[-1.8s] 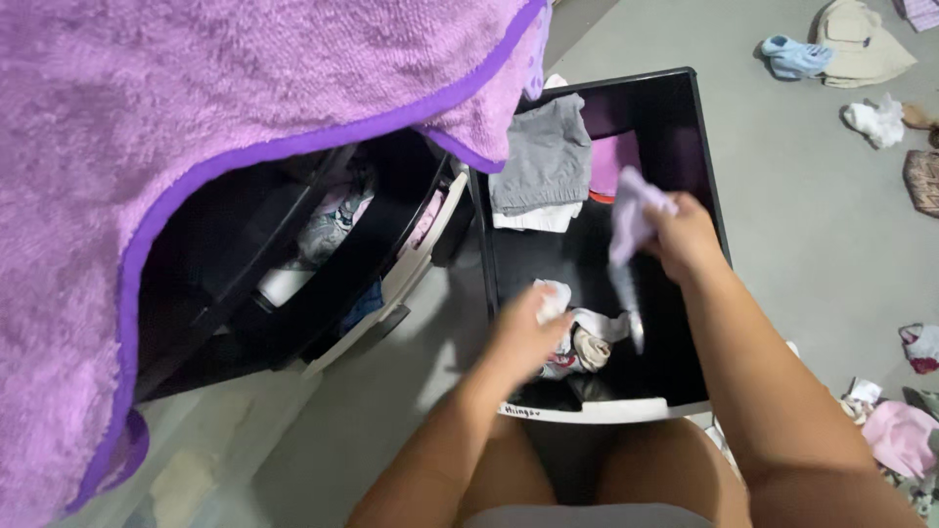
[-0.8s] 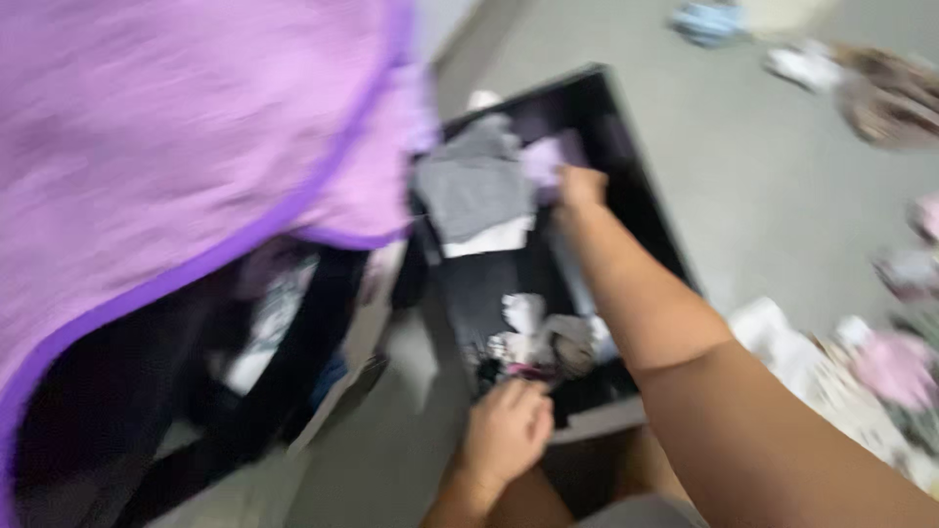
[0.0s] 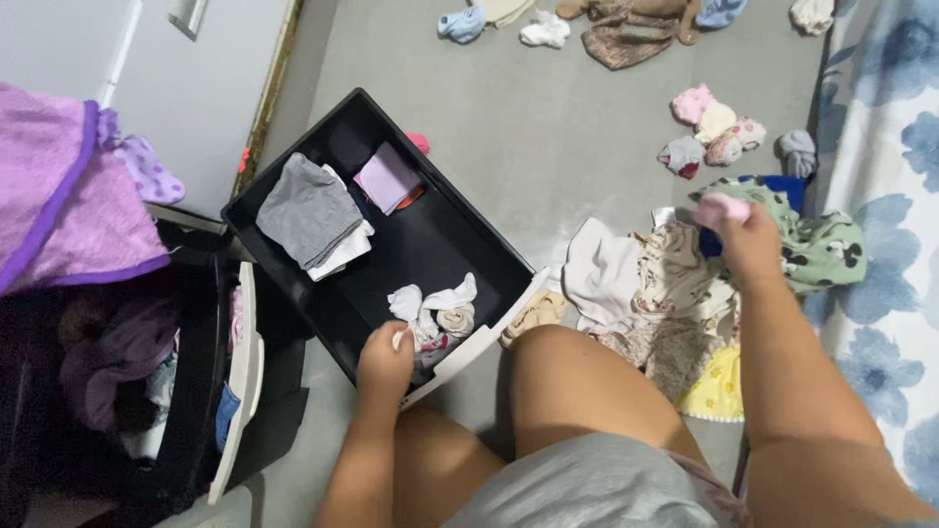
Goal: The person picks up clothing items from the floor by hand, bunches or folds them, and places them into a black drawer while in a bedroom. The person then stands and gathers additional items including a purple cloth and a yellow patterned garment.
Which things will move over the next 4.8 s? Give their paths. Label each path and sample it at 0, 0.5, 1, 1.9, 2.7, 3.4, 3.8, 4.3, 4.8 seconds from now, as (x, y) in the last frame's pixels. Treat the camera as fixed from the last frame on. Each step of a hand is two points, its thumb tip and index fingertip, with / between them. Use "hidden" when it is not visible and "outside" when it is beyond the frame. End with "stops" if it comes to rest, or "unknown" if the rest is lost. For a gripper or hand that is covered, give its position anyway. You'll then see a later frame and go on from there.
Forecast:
small pink garment: (720, 210) (507, 267) (400, 323) (437, 302) (472, 289) (465, 317) (457, 345) stops
green Mickey Mouse garment: (792, 239) (792, 239) (792, 239) (792, 239) (793, 250) (460, 216) (403, 219) (344, 193) (443, 85)
left hand: (407, 332)/(402, 327) (449, 290)/(429, 271) (354, 299)/(355, 302) (406, 344)/(390, 341) (449, 282)/(439, 256) (435, 334)/(462, 305) (351, 426)/(361, 393) (124, 498)/(161, 413) (363, 295)/(373, 269)
right hand: (720, 223)/(728, 214) (526, 250)/(516, 241) (415, 322)/(392, 343) (474, 296)/(475, 281) (813, 280)/(855, 275) (497, 399)/(497, 347) (379, 250)/(360, 238) (406, 210)/(397, 267) (415, 322)/(390, 293)

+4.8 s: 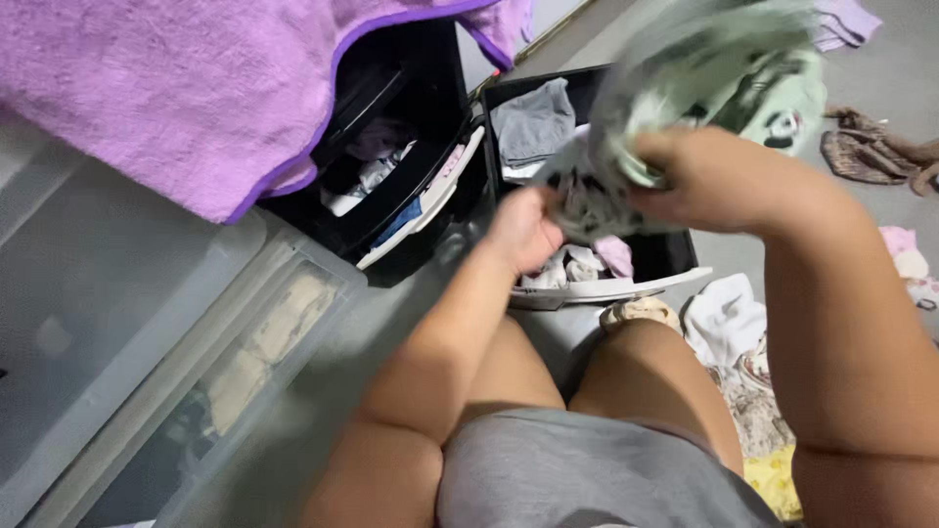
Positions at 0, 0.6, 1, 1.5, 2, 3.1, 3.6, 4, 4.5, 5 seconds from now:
green Mickey Mouse garment: (697, 110) (602, 230) (642, 224) (628, 251) (615, 200) (546, 251) (491, 241) (512, 244) (459, 156) (387, 221)
black cabinet drawer with curved white handle: (430, 202) (430, 202) (430, 202) (430, 202) (430, 202) (430, 202) (430, 202) (432, 208) (437, 266) (453, 234)
left hand: (554, 193)/(576, 180) (527, 203)/(577, 208) (483, 206)/(532, 192) (509, 188)/(528, 185) (497, 227)/(498, 178) (515, 242)/(510, 234) (441, 229)/(504, 214) (428, 225)/(439, 224) (461, 265)/(452, 250) (433, 239)/(423, 214)
right hand: (634, 200)/(628, 173) (734, 239)/(655, 259) (799, 239)/(801, 214) (730, 211)/(736, 178) (768, 178)/(772, 143) (577, 228)/(602, 227) (552, 229)/(567, 157) (558, 245)/(546, 240) (501, 206)/(517, 169) (437, 263)/(416, 256)

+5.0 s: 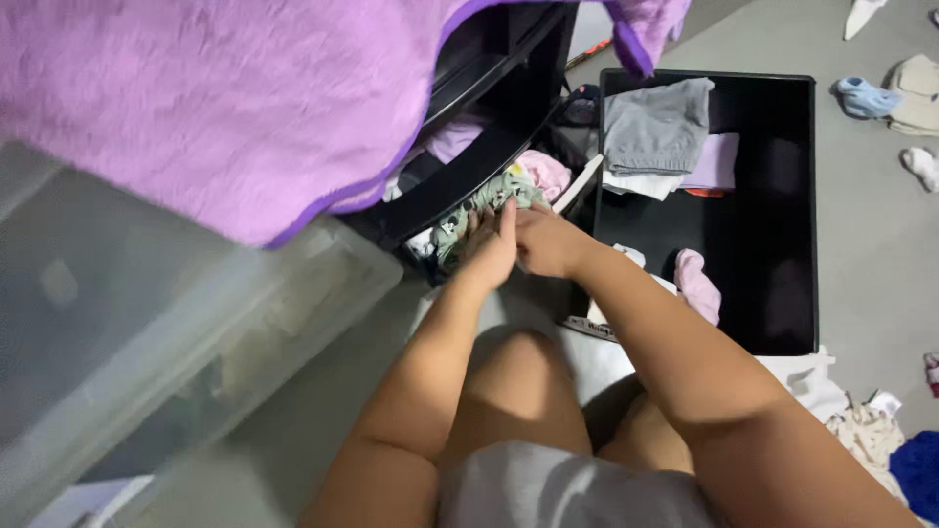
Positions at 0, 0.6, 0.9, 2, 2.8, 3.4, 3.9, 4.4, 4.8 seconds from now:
green Mickey Mouse garment: (484, 205) (508, 214) (464, 144) stops
black cabinet drawer with curved white handle: (546, 217) (546, 217) (536, 235) (505, 197) stops
white cloth with pink dots: (807, 384) (807, 384) (807, 384) (876, 410) (693, 315) (611, 276) (633, 286) (670, 275) (673, 251)
left hand: (514, 221)/(509, 187) (517, 240)/(499, 221) (495, 286)/(522, 256) (854, 390)/(852, 371) (666, 287)/(683, 281) (640, 254)/(670, 256) (601, 211)/(687, 250) (640, 219)/(660, 212) (606, 211)/(635, 225)
right hand: (516, 255)/(493, 239) (831, 438)/(827, 410) (841, 498)/(839, 486) outside (728, 343)/(762, 288) (673, 291)/(683, 274) (726, 269)/(719, 262) (775, 290)/(713, 240) (774, 254)/(751, 226)

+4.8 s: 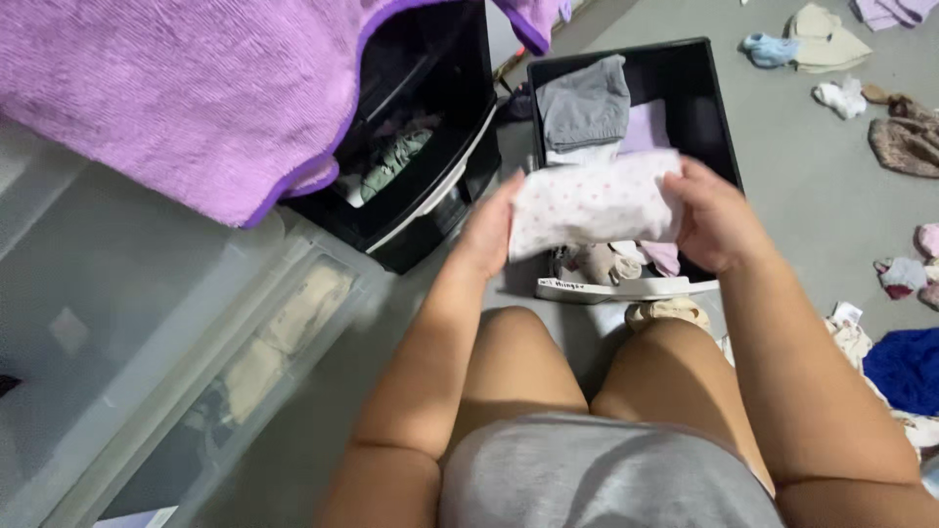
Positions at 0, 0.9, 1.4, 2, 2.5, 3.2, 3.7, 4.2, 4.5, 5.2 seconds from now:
white cloth with pink dots: (594, 202) (639, 141) (676, 127) (595, 168) (613, 200) (623, 130) (624, 121) stops
royal blue cloth: (902, 370) (902, 370) (902, 370) (902, 370) (902, 370) (902, 370) (902, 370) (879, 403) (937, 375) (614, 217)
cream animal-print garment: (844, 345) (844, 345) (844, 345) (844, 345) (844, 345) (844, 345) (844, 345) (844, 345) (844, 345) (808, 400)
left hand: (520, 179)/(550, 187) (543, 132)/(544, 108) (561, 110)/(553, 113) (587, 178)/(589, 186) (583, 199)/(599, 173) (563, 253)/(562, 231) (550, 247)/(551, 232) (543, 236)/(542, 228) (552, 234)/(553, 222) (624, 237)/(622, 231)
right hand: (665, 178)/(646, 162) (749, 139)/(750, 109) (812, 81)/(811, 98) (599, 186)/(607, 179) (679, 189)/(685, 170) (639, 129)/(635, 125) (631, 175)/(618, 164) (877, 439)/(879, 445) outside (761, 381)/(774, 363)

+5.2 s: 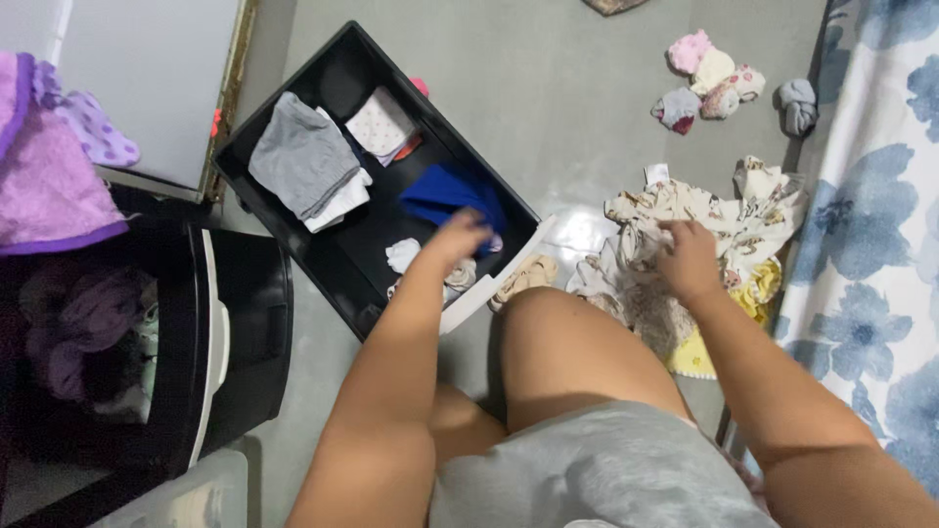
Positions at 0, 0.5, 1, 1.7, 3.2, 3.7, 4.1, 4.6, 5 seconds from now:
royal blue cloth: (448, 201) (475, 159) stops
cream animal-print garment: (704, 224) (740, 195) (473, 209) (372, 278) (331, 197) (321, 192) (371, 232) (337, 262) (297, 267)
left hand: (471, 208)/(466, 202) (578, 230)/(557, 146) (325, 173)/(297, 129) (352, 268)/(367, 236) (175, 282)/(180, 252) (103, 319)/(58, 329) (312, 223)/(307, 223) (198, 259)/(237, 183) (255, 296)/(301, 242)
right hand: (660, 242)/(659, 219) (815, 183)/(824, 177) (621, 124)/(641, 59) (436, 225)/(418, 223) (366, 6)/outside (460, 6)/outside (339, 139)/(348, 120) (347, 198)/(251, 188) (179, 420)/(187, 370)

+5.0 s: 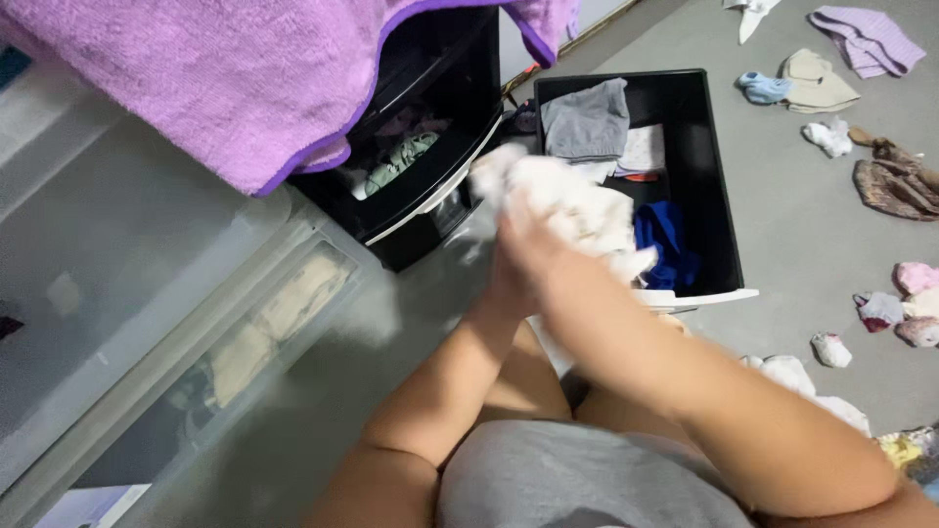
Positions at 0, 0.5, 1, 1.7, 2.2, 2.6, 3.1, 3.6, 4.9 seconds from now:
black cabinet drawer with curved white handle: (445, 188) (445, 188) (434, 217) (481, 200) (481, 200) (489, 185) (551, 152) (701, 99) (701, 99)
cream animal-print garment: (572, 213) (563, 232) (554, 223) (417, 208) (428, 212) (428, 132) stops
white sock ball with pink trim: (830, 349) (830, 349) (830, 349) (830, 349) (830, 349) (830, 349) (926, 329) hidden (743, 224)
grey and red sock ball: (879, 309) (879, 309) (879, 309) (879, 309) (879, 309) (879, 309) (879, 309) (857, 298) hidden
cream sock ball: (923, 304) (923, 304) (923, 304) (923, 304) (923, 304) (923, 304) (923, 304) (862, 271) (823, 230)
floral sock ball: (918, 331) (918, 331) (918, 331) (918, 331) (918, 331) (918, 331) (918, 331) (918, 331) (690, 208)
light pink sock ball: (916, 277) (916, 277) (916, 277) (916, 277) (916, 277) (916, 277) (916, 277) (916, 277) (719, 190)
left hand: (500, 207)/(540, 201) (507, 201)/(554, 201) (447, 240)/(435, 221) (449, 228)/(442, 208) (466, 224)/(434, 200) (452, 201)/(441, 160) (503, 219)/(489, 171) (722, 248)/(731, 212) (744, 281)/(756, 261)
right hand: (523, 234)/(506, 212) (584, 232)/(566, 214) (582, 213)/(559, 210) (443, 260)/(431, 245) (647, 282)/(625, 261) (832, 422)/(834, 408) (854, 338)/(891, 333) (835, 298)/(859, 291) (681, 231)/(676, 210)

